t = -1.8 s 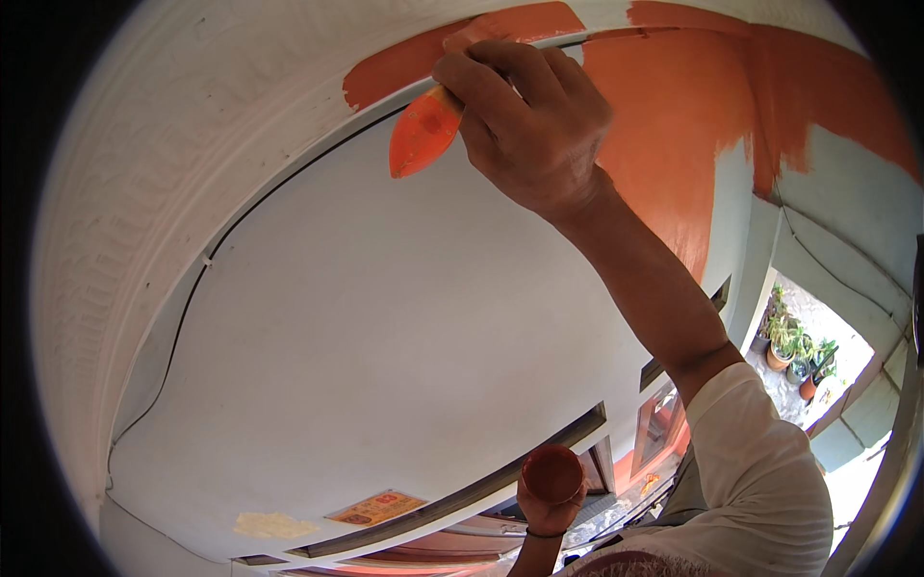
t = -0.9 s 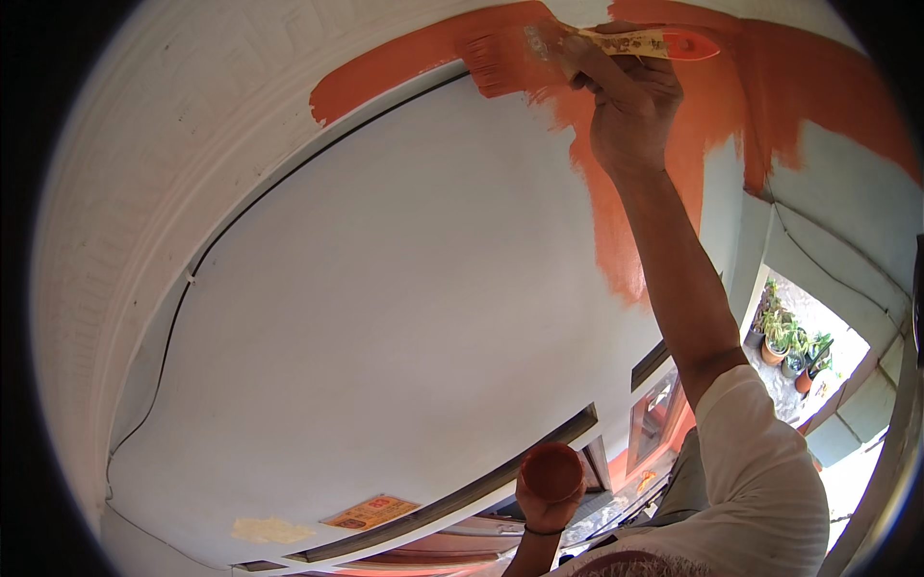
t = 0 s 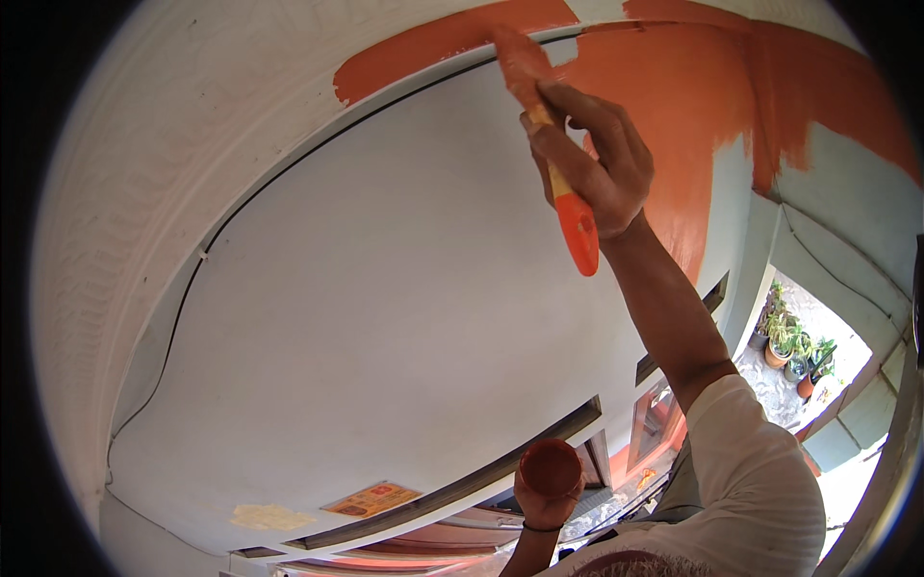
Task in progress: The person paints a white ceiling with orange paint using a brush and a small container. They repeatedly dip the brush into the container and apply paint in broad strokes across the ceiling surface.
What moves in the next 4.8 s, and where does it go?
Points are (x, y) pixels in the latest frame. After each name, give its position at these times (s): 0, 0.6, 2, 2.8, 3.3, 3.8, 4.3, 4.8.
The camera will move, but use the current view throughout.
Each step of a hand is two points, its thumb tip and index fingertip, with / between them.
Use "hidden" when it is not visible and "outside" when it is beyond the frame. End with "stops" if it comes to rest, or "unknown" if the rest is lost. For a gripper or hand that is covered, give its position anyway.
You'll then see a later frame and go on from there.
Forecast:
paintbrush with orange-tipped handle: (546, 133) (555, 122) (651, 24) (675, 24) (701, 29) (644, 29) (618, 24) (590, 18)
left hand: (514, 462)/(553, 444) (506, 469)/(542, 450) (516, 459)/(561, 440) (522, 454)/(570, 437) (522, 454)/(570, 437) (523, 451)/(569, 436) (518, 449)/(564, 434) (514, 448)/(560, 436)
right hand: (530, 130)/(533, 129) (535, 115)/(540, 117) (651, 6)/(657, 15) (665, 5)/(665, 12) (693, 7)/(698, 11) (651, 32)/(644, 10) (632, 28)/(617, 14) (615, 25)/(600, 13)

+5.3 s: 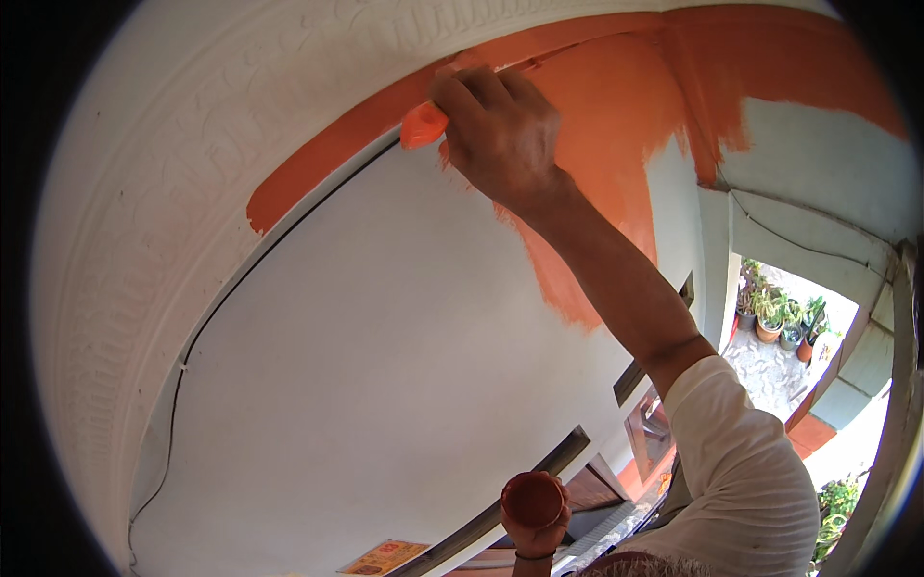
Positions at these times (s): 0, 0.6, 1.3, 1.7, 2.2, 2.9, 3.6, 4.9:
paintbrush with orange-tipped handle: (440, 105) (550, 66) (516, 155) (544, 104) (603, 108) (551, 133) (574, 113) (507, 133)
small round paint cup: (533, 501) (540, 509) (537, 516) (536, 510) (537, 511) (531, 519) (526, 525) (516, 530)
left hand: (500, 495)/(542, 475) (504, 505)/(544, 482) (498, 514)/(541, 490) (498, 508)/(543, 484) (501, 508)/(542, 486) (494, 519)/(535, 493) (489, 526)/(529, 495) (481, 533)/(519, 501)
right hand: (468, 102)/(444, 98) (551, 63)/(556, 53) (495, 151)/(498, 151) (526, 105)/(531, 103) (581, 101)/(594, 98) (537, 128)/(553, 123) (551, 105)/(554, 104) (479, 114)/(493, 99)

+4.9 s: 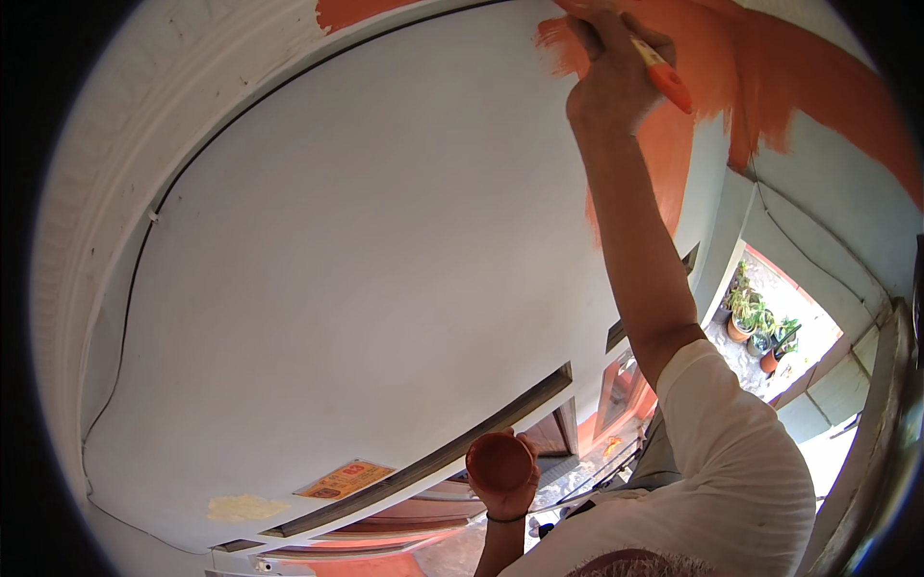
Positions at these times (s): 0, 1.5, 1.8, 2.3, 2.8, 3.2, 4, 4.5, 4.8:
paintbrush with orange-tipped handle: (625, 33) (610, 379) (581, 366) (466, 77) (549, 41) (556, 67) (432, 89) (602, 74) (558, 49)
small round paint cup: (498, 463) (501, 473) (494, 476) (495, 485) (483, 487) (477, 488) (470, 484) (473, 478) (475, 477)
left hand: (460, 462)/(506, 431) (466, 469)/(512, 443) (461, 476)/(503, 447) (462, 486)/(502, 452) (448, 487)/(489, 451) (443, 480)/(482, 454) (442, 477)/(478, 448) (449, 465)/(486, 439) (454, 463)/(492, 438)
right hand: (605, 6)/(620, 0) (630, 399)/(624, 399) (593, 398)/(581, 375) (480, 98)/(474, 63) (557, 49)/(554, 55) (568, 53)/(529, 61) (440, 106)/(442, 140) (609, 64)/(583, 75) (548, 57)/(532, 80)

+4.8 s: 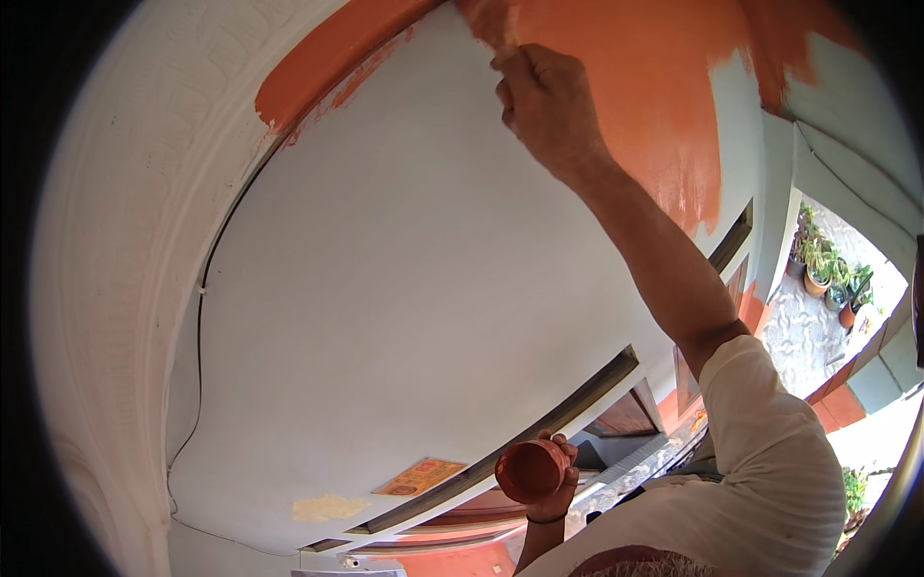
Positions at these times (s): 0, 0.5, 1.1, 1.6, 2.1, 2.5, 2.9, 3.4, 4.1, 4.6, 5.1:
paintbrush with orange-tipped handle: (507, 43) (597, 41) (423, 140) (404, 77) outside outside outside (342, 116) outside (495, 124) (676, 2)
small round paint cup: (530, 472) (532, 474) (543, 466) (553, 465) (550, 460) (551, 464) (552, 464) (560, 460) (565, 455) (564, 459) (557, 459)
left hand: (510, 459)/(545, 433) (511, 463)/(546, 436) (517, 454)/(557, 426) (522, 451)/(560, 427) (521, 445)/(559, 421) (520, 447)/(558, 425) (522, 446)/(561, 426) (524, 446)/(564, 419) (534, 433)/(574, 415) (536, 438)/(576, 421) (527, 442)/(567, 421)
right hand: (497, 56)/(495, 83) (607, 62)/(617, 70) (471, 176)/(476, 161) (414, 71)/(420, 67) outside outside (416, 47)/(437, 53) (369, 91)/(399, 75) outside (543, 122)/(547, 115) (693, 12)/(699, 10)

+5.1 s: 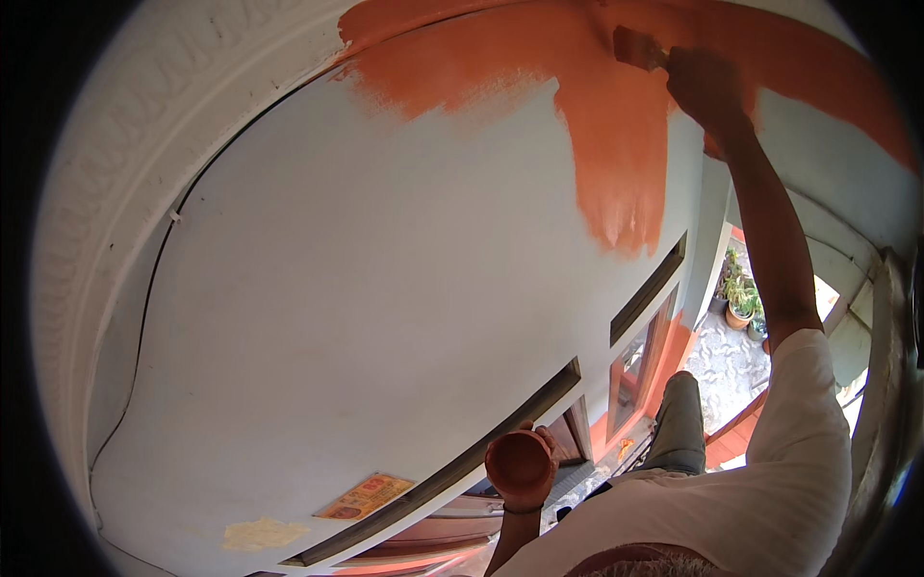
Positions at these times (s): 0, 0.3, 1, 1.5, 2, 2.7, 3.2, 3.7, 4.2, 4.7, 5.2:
paintbrush with orange-tipped handle: (660, 58) (554, 142) (602, 287) (606, 386) (625, 352) (483, 131) (513, 101) (601, 76) (592, 92) (444, 233) (459, 160)
small round paint cup: (520, 463) (522, 458) (518, 466) (516, 455) (515, 471) (498, 484) (516, 469) (509, 479) (510, 479) (512, 473) (522, 473)
left hand: (486, 449)/(528, 424) (487, 444)/(529, 420) (501, 455)/(532, 427) (503, 441)/(536, 420) (499, 456)/(529, 433) (480, 474)/(510, 445) (495, 454)/(525, 426) (480, 469)/(516, 439) (490, 468)/(520, 441) (480, 463)/(521, 433) (489, 463)/(528, 436)
right hand: (672, 67)/(676, 66) (572, 152)/(585, 138) (611, 309)/(611, 298) (601, 414)/(594, 394) (646, 334)/(637, 346) (477, 146)/(480, 144) (492, 107)/(498, 96) (583, 73)/(589, 68) (588, 91)/(587, 84) (443, 239)/(442, 244) (461, 169)/(461, 168)

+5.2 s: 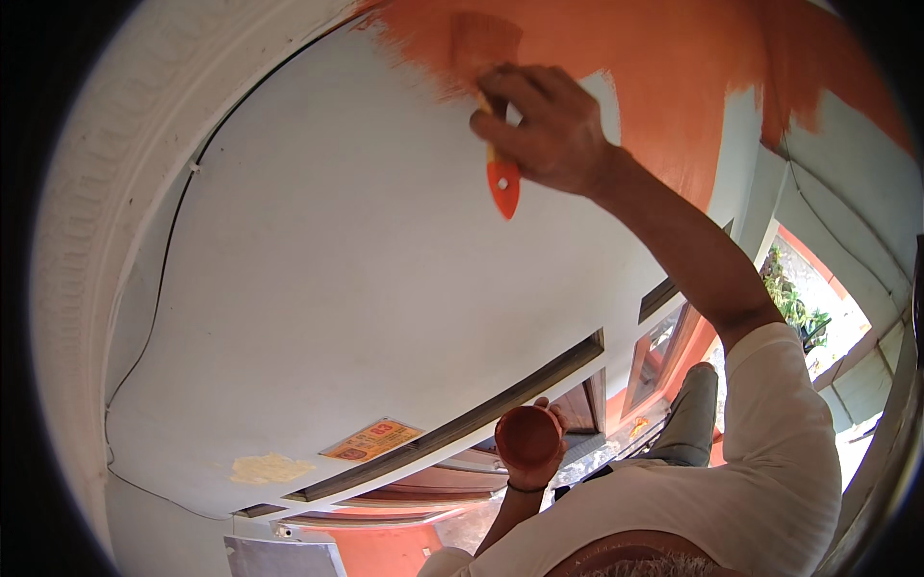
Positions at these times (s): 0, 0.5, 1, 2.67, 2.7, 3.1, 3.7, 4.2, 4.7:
paintbrush with orange-tipped handle: (494, 113) (610, 29) (507, 73) (576, 139) (580, 146) (568, 255) (621, 109) (692, 86) (702, 79)
small round paint cup: (528, 439) (535, 438) (538, 435) (533, 448) (533, 448) (529, 437) (520, 453) stops
left hand: (498, 423)/(541, 402) (504, 420)/(548, 398) (505, 416)/(549, 393) (502, 429)/(542, 409) (503, 427)/(543, 407) (502, 414)/(544, 396) (496, 432)/(536, 411) (498, 440)/(537, 416) (490, 442)/(534, 417)
right hand: (497, 121)/(495, 121) (588, 20)/(598, 6) (494, 90)/(490, 76) (572, 132)/(570, 133) (561, 145)/(560, 147) (560, 271)/(560, 266) (625, 111)/(613, 105) (680, 71)/(683, 73) (676, 71)/(679, 69)

